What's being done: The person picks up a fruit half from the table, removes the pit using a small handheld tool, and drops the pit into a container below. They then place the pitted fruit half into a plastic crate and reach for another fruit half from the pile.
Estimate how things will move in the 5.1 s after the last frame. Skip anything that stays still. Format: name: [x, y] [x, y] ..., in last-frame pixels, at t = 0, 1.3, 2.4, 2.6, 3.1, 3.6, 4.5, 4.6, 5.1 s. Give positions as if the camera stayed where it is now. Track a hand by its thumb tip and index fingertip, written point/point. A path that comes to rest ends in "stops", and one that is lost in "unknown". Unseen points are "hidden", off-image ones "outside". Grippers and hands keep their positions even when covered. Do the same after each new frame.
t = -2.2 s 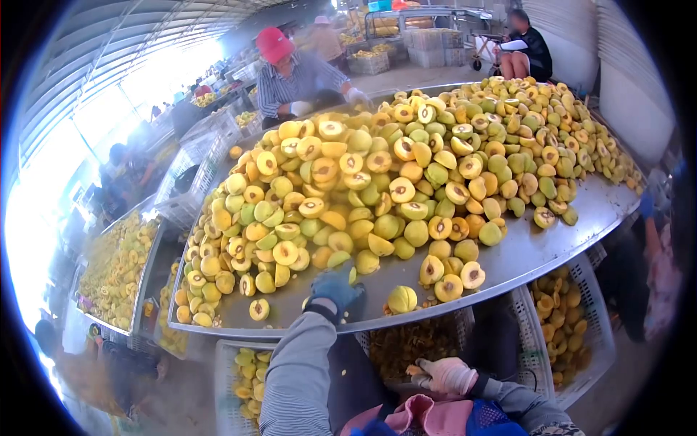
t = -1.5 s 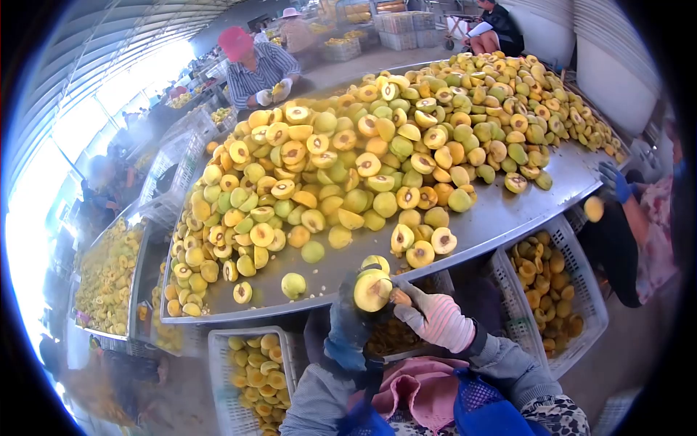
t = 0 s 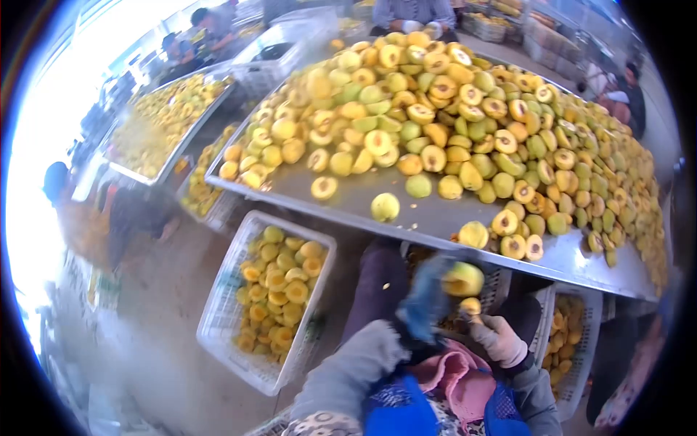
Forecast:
pitting tool with wooden handle: [472, 315] [500, 269] [482, 311] [476, 307] [477, 294] [514, 272] [510, 287] [510, 288] [495, 298]
green peach half: [418, 185] [479, 249] [488, 291] [479, 287] hidden hidden hidden hidden hidden
yellow peach half: [450, 187] [450, 187] [450, 187] [450, 187] [450, 187] [473, 197] [507, 267] [508, 269] [509, 279]
left hand: [460, 272]/[469, 263] [506, 256]/[508, 222] [513, 263]/[520, 280] [493, 272]/[504, 267] [385, 216]/[378, 193] [484, 195]/[474, 191] [515, 271]/[515, 243] [518, 269]/[516, 247] [512, 265]/[517, 265]
right hand: [471, 321]/[465, 323] [499, 282]/[497, 260] [484, 318]/[466, 326] [481, 317]/[461, 331] [478, 305]/[478, 295] [513, 285]/[505, 270] [512, 293]/[501, 290] [510, 297]/[497, 293] [495, 307]/[485, 302]

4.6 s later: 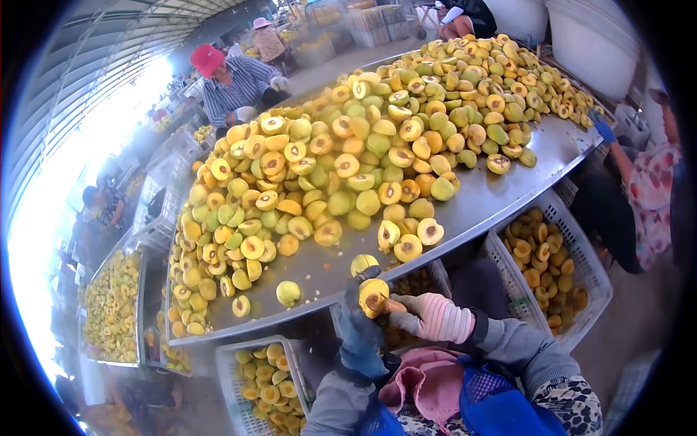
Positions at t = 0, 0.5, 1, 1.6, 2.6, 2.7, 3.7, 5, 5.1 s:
pitting tool with wooden handle: [393, 305] [393, 317] [394, 341] [414, 311] [386, 308] [387, 309] [388, 322] [406, 312] [408, 306]
yellow peach half: [374, 296] [381, 302] [348, 321] hidden hidden hidden hidden hidden hidden
pale green peach half: [288, 293] [288, 293] [288, 293] [283, 284] [362, 307] [364, 308] [368, 313] hidden hidden
left hand: [383, 289]/[371, 273] [373, 292]/[385, 284] [353, 315]/[354, 304] [292, 281]/[280, 276] [373, 301]/[357, 286] [374, 303]/[358, 287] [346, 302]/[367, 287] [245, 388]/[236, 391] [253, 390]/[245, 392]
right hand: [392, 316]/[389, 314] [391, 328]/[392, 323] [396, 350]/[391, 348] [419, 323]/[416, 302] [385, 318]/[388, 300] [386, 320]/[390, 304] [386, 334]/[391, 322] [408, 321]/[404, 309] [409, 311]/[404, 300]

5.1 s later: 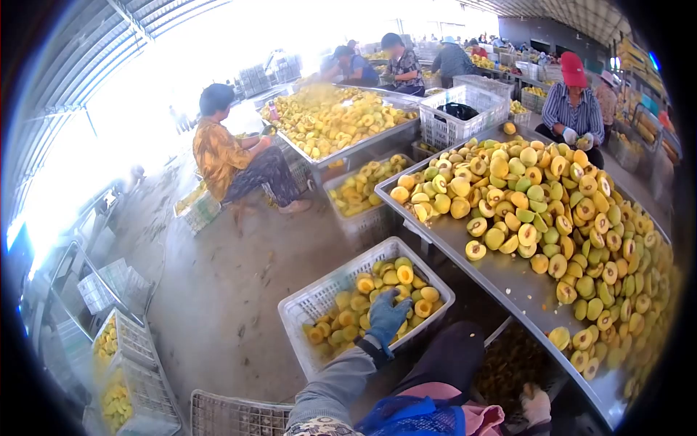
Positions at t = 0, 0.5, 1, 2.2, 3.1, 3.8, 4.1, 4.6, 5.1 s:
pitting tool with wooden handle: [528, 389] hidden hidden hidden [566, 351] [591, 371] [591, 368] [586, 363] [589, 361]
bunch of peach halves: hidden hidden hidden hidden hidden [453, 192] [448, 199] [475, 248] [557, 303]
left hand: [412, 301]/[399, 292] [509, 351]/[513, 342] [499, 347]/[502, 341] [497, 352]/[505, 343] [452, 243]/[448, 231] [462, 191]/[449, 171] [454, 178]/[439, 178] [488, 213]/[485, 212] [581, 260]/[573, 250]
right hand: [527, 392]/[531, 383] [475, 430]/[464, 399] [456, 411]/[452, 379] [432, 424]/[428, 393] [561, 366]/[572, 345] [586, 377]/[603, 361] [586, 369]/[600, 353] stops

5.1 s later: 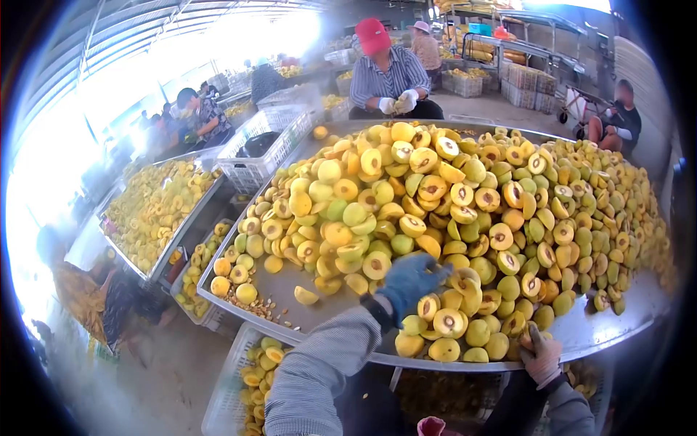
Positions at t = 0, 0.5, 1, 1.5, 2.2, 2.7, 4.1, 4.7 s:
pitting tool with wooden handle: [527, 340] [526, 340] [527, 342] [530, 341] [532, 366] [489, 416] [461, 430] [599, 371]
orange-yellow peach half: hidden hidden hidden hidden [472, 351] [480, 418] [360, 413] hidden
yellow-green peach half: hidden hidden hidden hidden hidden [415, 333] [415, 333] [415, 318]
bunch of peach halves: [449, 305] [445, 323] [445, 323] [445, 323] hidden hidden hidden hidden
left hand: [447, 271]/[433, 256] [361, 164]/[342, 166] [410, 262]/[383, 248] [441, 271]/[458, 250] [494, 362]/[476, 329] [494, 419]/[490, 395] [369, 408]/[354, 390] [406, 328]/[412, 296]
right hand: [523, 350]/[533, 324] [522, 352]/[532, 317] [522, 354]/[535, 323] [524, 352]/[537, 330] [526, 378]/[543, 350] [480, 432]/[501, 403] outside/[460, 428] [589, 383]/[603, 358]

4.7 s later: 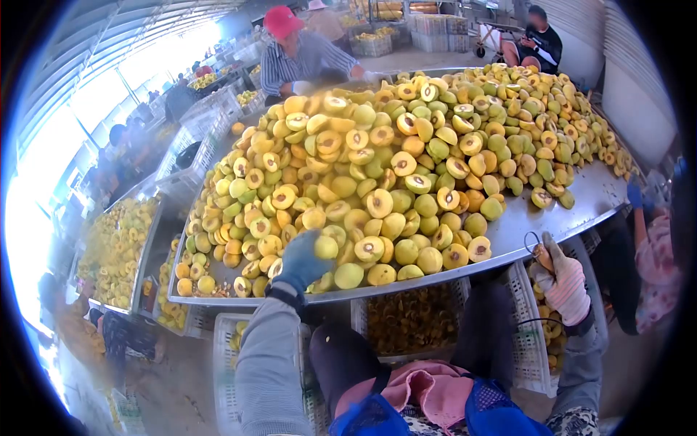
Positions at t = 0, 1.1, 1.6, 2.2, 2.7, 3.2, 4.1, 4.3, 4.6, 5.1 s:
pitting tool with wooden handle: [541, 254] [425, 333] [427, 342] [432, 321] [490, 291] [421, 325] [421, 334] [422, 334] [423, 331] [430, 343]
yellow-green peach half: [326, 247] [413, 327] [429, 333] hidden hidden hidden hidden hidden hidden hidden
pale green peach half: [348, 276] [348, 276] [348, 276] [348, 276] [366, 282] [402, 319] [406, 327] [407, 327] [407, 325] [420, 331]
left hand: [326, 260]/[323, 232] [407, 313]/[410, 300] [432, 323]/[426, 300] [337, 303]/[310, 283] [389, 292]/[362, 266] [414, 318]/[401, 301] [404, 324]/[407, 309] [413, 325]/[412, 308] [410, 318]/[412, 304] [429, 328]/[427, 311]
right hand: [534, 269]/[540, 239] [421, 348]/[429, 322] [422, 355]/[420, 351] [436, 336]/[439, 310] [494, 305]/[496, 276] [419, 340]/[423, 309] [419, 348]/[423, 319] [420, 350]/[423, 317] [422, 345]/[425, 318] [426, 357]/[420, 344]

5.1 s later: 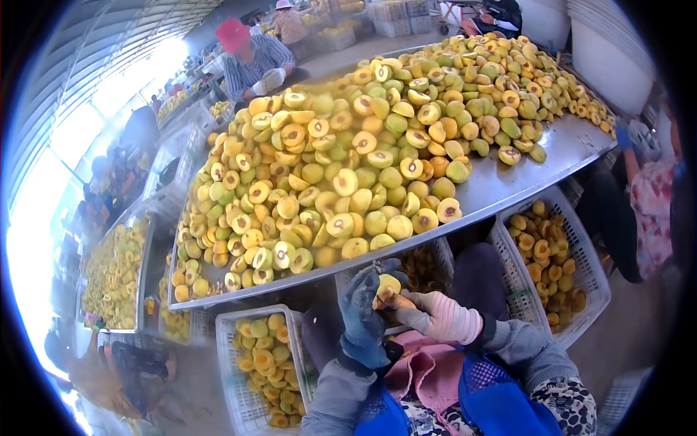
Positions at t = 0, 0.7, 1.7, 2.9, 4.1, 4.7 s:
pitting tool with wooden handle: [401, 302] [413, 295] [377, 282] [385, 314] [390, 297] [335, 284]
yellow-green peach half: [301, 261] [301, 261] [337, 268] [352, 291] hidden hidden
green peach half: [262, 276] [262, 276] [262, 276] [262, 276] [249, 259] [303, 281]
left hand: [390, 283]/[388, 269] [281, 315]/[268, 307] [333, 261]/[330, 250] [330, 279]/[350, 275] [279, 265]/[262, 254] [288, 272]/[309, 258]
right hand: [397, 315]/[393, 306] [413, 308]/[417, 297] [379, 297]/[382, 269] [391, 317]/[388, 327] [388, 310]/[390, 285] [335, 295]/[339, 270]

